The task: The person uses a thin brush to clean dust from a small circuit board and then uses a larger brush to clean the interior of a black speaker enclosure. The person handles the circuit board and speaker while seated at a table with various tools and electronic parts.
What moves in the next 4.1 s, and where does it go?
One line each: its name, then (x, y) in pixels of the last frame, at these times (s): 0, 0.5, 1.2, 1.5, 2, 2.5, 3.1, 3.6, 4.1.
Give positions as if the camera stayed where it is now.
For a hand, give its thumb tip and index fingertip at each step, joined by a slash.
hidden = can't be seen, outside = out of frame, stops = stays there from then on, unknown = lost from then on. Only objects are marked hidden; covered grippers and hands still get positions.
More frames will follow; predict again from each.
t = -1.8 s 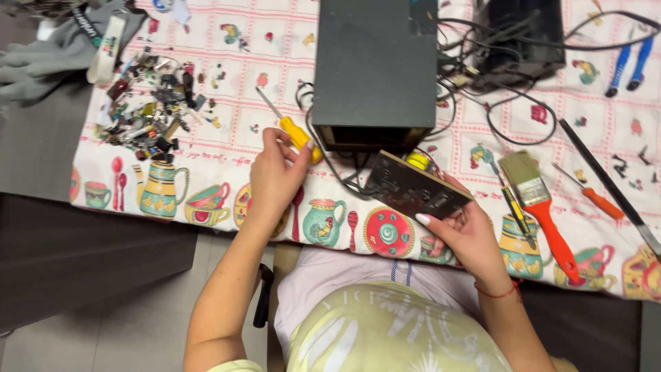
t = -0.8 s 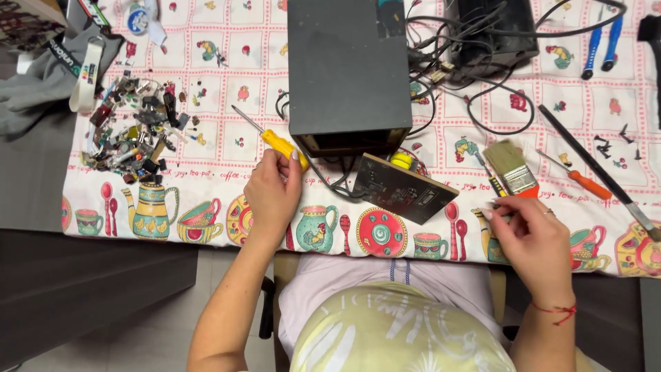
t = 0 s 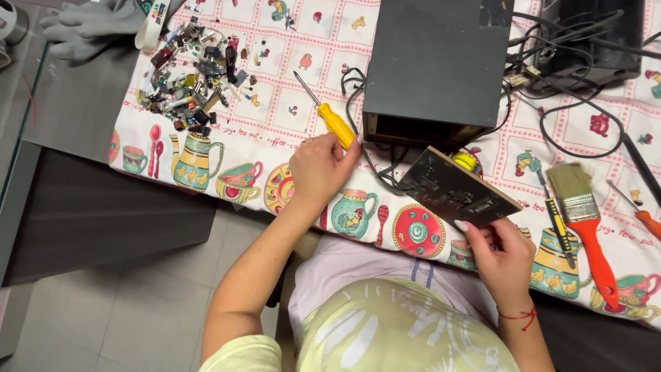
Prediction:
yellow-handled screwdriver: (326, 113) (333, 108) (334, 103) (335, 104) (339, 103) (333, 107) stops
black speaker enclosure: (436, 67) (436, 67) (436, 67) (436, 67) (436, 67) (436, 67) (436, 67) (436, 67) (438, 51)
speaker back panel with circuit board: (458, 190) (457, 191) (458, 191) (454, 191) (451, 191) (442, 200) (429, 217) (424, 219) (432, 210)
left hand: (359, 142)/(338, 161) (347, 145)/(329, 160) (342, 140)/(331, 155) (345, 141)/(335, 154) (337, 140)/(331, 159) (406, 207)/(398, 176) (399, 227)/(396, 195) (375, 139)/(347, 94) (374, 129)/(363, 80)
right hand: (465, 226)/(476, 226) (466, 226)/(479, 236) (465, 228)/(475, 232) (464, 227)/(473, 227) (463, 229)/(473, 234) (461, 231)/(462, 226) (465, 239)/(454, 233) (477, 242)/(454, 233) (469, 243)/(457, 227)

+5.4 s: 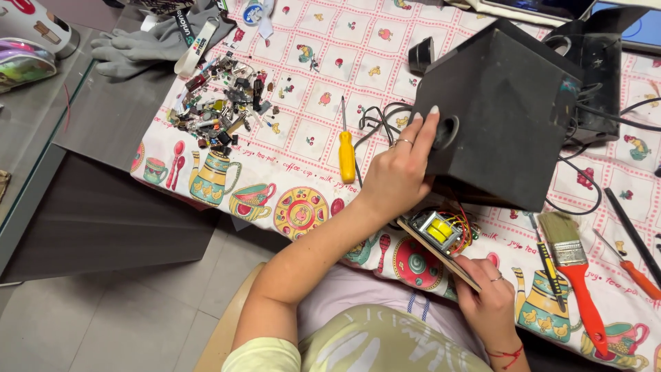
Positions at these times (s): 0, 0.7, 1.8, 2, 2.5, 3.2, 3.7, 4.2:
black speaker enclosure: (496, 116) (472, 128) (425, 81) (414, 83) (389, 70) (387, 61) (430, 83) (465, 103)
speaker back panel with circuit board: (439, 240) (440, 240) (447, 238) (446, 238) (412, 226) (408, 224) (432, 226) (457, 230)
left hand: (417, 174)/(434, 116) (406, 169)/(396, 132) (376, 130)/(368, 146) (369, 133)/(359, 150) (348, 110)/(341, 95) (350, 111)/(337, 99) (393, 127)/(390, 117) (418, 158)/(407, 112)
right hand: (466, 276)/(456, 259) (465, 274)/(457, 259) (463, 268)/(463, 259) (467, 268)/(459, 253) (452, 257)/(443, 245) (454, 255)/(436, 240) (464, 262)/(457, 251) (471, 264)/(471, 257)

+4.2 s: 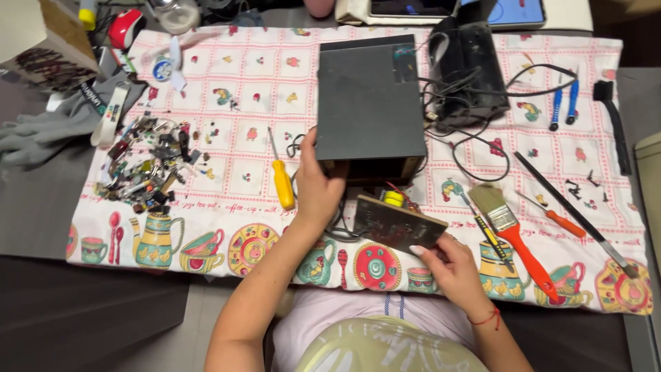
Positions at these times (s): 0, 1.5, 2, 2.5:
black speaker enclosure: (370, 107) (385, 104) stops
speaker back panel with circuit board: (399, 222) (441, 217) (423, 215) (410, 214)
left hand: (340, 167)/(317, 129) (225, 229)/(222, 225) (250, 234)/(225, 256) (274, 235)/(279, 214)
right hand: (417, 250)/(417, 243) (452, 231)/(458, 238) (435, 234)/(440, 244) (437, 236)/(437, 249)

